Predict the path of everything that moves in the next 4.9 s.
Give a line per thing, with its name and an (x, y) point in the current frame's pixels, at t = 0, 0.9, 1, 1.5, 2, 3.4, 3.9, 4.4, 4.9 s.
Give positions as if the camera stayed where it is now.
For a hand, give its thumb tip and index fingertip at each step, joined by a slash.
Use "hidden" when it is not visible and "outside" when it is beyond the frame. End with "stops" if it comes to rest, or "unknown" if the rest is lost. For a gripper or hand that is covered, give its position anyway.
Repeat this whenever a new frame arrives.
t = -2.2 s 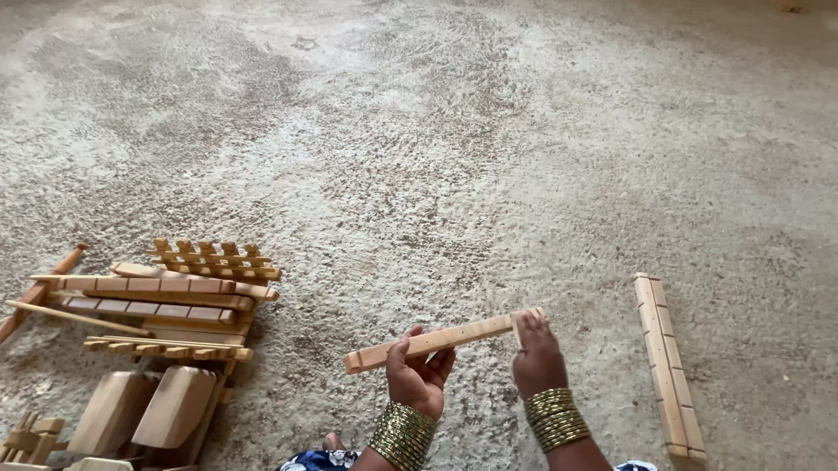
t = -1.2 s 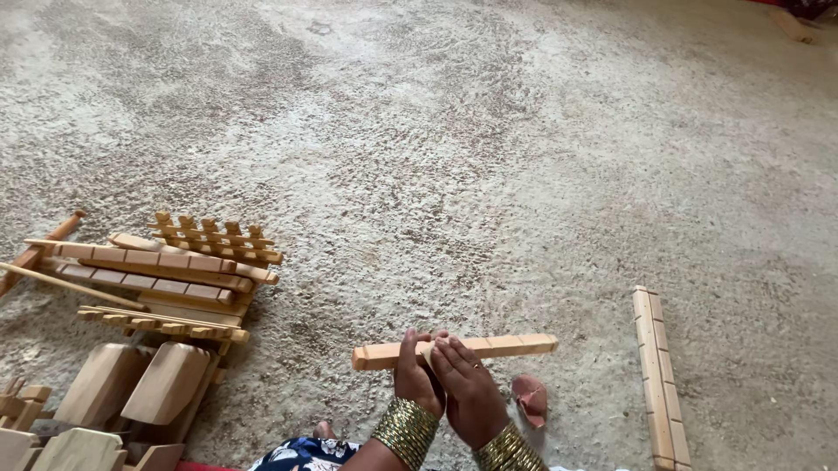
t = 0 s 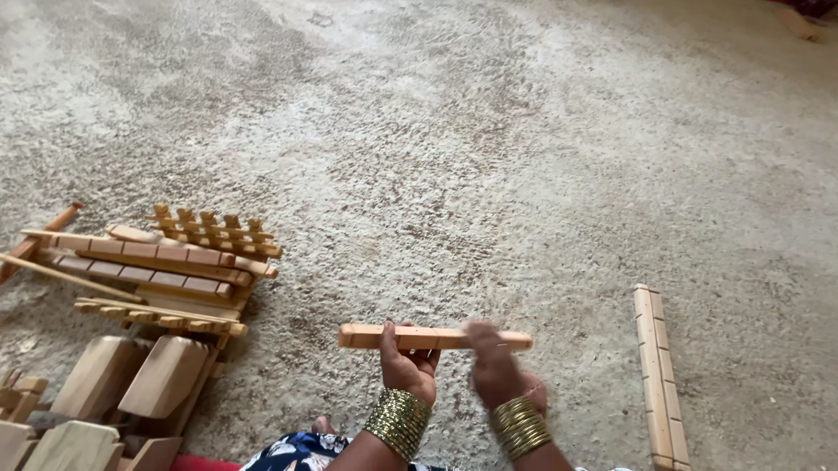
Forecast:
grooved wooden bar: (435, 339) (427, 339) (426, 335) (417, 332) (424, 332) (425, 337) (459, 337) (452, 337) (443, 346)
small pale sandpaper piece: hidden hidden hidden (490, 334) (504, 329) (505, 332) (519, 335) (534, 339) hidden
left hand: (385, 328)/(404, 328) (383, 328)/(396, 319) (381, 327)/(393, 319) (405, 311)/(417, 326) (408, 320)/(416, 318) (396, 323)/(409, 320) (429, 324)/(442, 321) (440, 313)/(456, 329) (423, 337)/(434, 336)
right hand: (483, 343)/(470, 327) (461, 351)/(442, 329) (483, 333)/(467, 325) (496, 331)/(478, 320) (510, 325)/(502, 320) (517, 337)/(505, 321) (520, 344)/(503, 325) (546, 343)/(534, 327) (483, 353)/(466, 334)

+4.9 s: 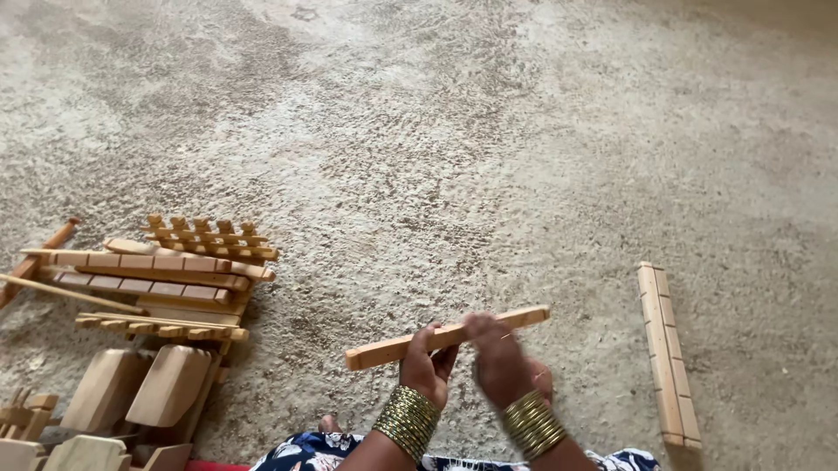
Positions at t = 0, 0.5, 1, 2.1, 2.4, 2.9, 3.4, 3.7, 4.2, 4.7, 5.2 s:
grooved wooden bar: (448, 336) (445, 334) (446, 330) (441, 332) (442, 330) (447, 329) (447, 330) (446, 329) (439, 327) (348, 321) (388, 299)
small pale sandpaper piece: hidden hidden hidden hidden hidden (519, 308) (452, 321) (519, 316) hidden hidden hidden
left hand: (427, 328)/(439, 327) (421, 330)/(430, 325) (427, 333)/(429, 319) (415, 320)/(421, 318) (414, 325)/(420, 321) (418, 327)/(423, 322) (416, 326)/(426, 325) (424, 329)/(420, 317) (412, 327)/(408, 314) (401, 319)/(397, 315) (423, 314)/(432, 313)
right hand: (489, 341)/(469, 323) (479, 346)/(463, 325) (537, 315)/(529, 305) (501, 329)/(485, 313) (510, 320)/(500, 304) (528, 316)/(520, 299) (479, 341)/(457, 324) (527, 322)/(519, 312) (517, 325)/(503, 311) (468, 339)/(455, 321) (454, 347)/(438, 329)

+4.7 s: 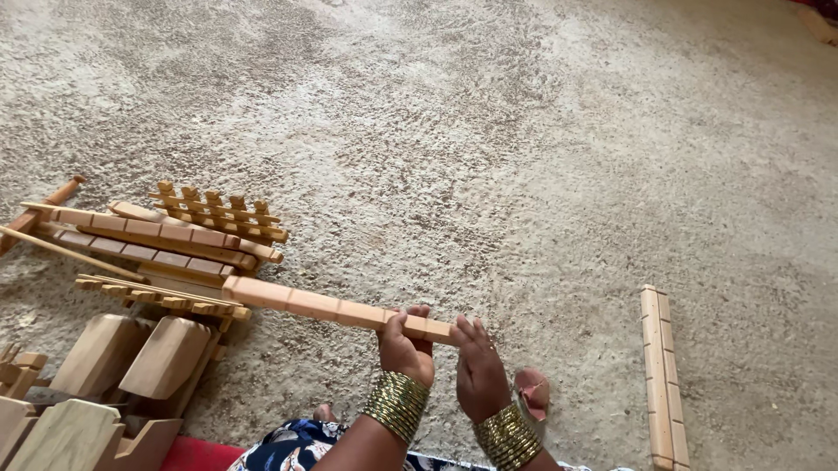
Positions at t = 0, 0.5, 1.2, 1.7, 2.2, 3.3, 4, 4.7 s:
grooved wooden bar: (347, 311) (390, 294) (451, 333) (442, 336) (489, 362) (454, 328) (469, 338) (466, 335)
left hand: (400, 315)/(396, 311) (422, 313)/(431, 313) (445, 334)/(462, 339) (433, 322)/(451, 323) (491, 363)/(503, 370) (447, 324)/(466, 330) (466, 335)/(481, 343) (464, 343)/(473, 347)
right hand: (467, 343)/(455, 323) (453, 349)/(437, 329) (451, 360)/(431, 346) (432, 388)/(411, 373) (488, 332)/(476, 310) (469, 355)/(456, 331) (474, 351)/(467, 336) (469, 354)/(463, 339)

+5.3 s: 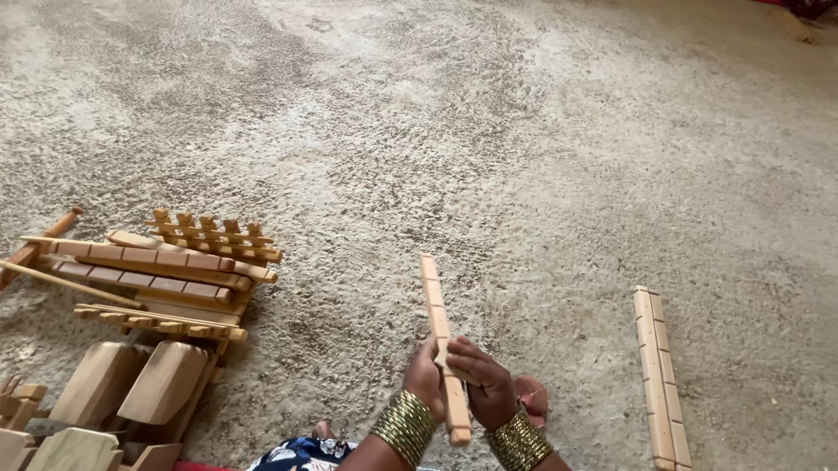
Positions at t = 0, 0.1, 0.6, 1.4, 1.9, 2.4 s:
grooved wooden bar: (443, 345) (452, 353) (429, 326) (425, 337) (469, 359) (458, 361)
small pale sandpaper piece: (443, 357) (452, 360) (429, 370) (414, 391) (464, 332) hidden
left hand: (430, 339)/(459, 341) (437, 347)/(461, 347) (417, 321)/(439, 330) (414, 325)/(432, 326) (463, 357)/(476, 362) (450, 358)/(468, 363)
right hand: (454, 372)/(447, 362) (456, 369)/(451, 356) (451, 392)/(440, 393) (435, 413)/(425, 413) (479, 347)/(465, 342) (471, 350)/(456, 346)

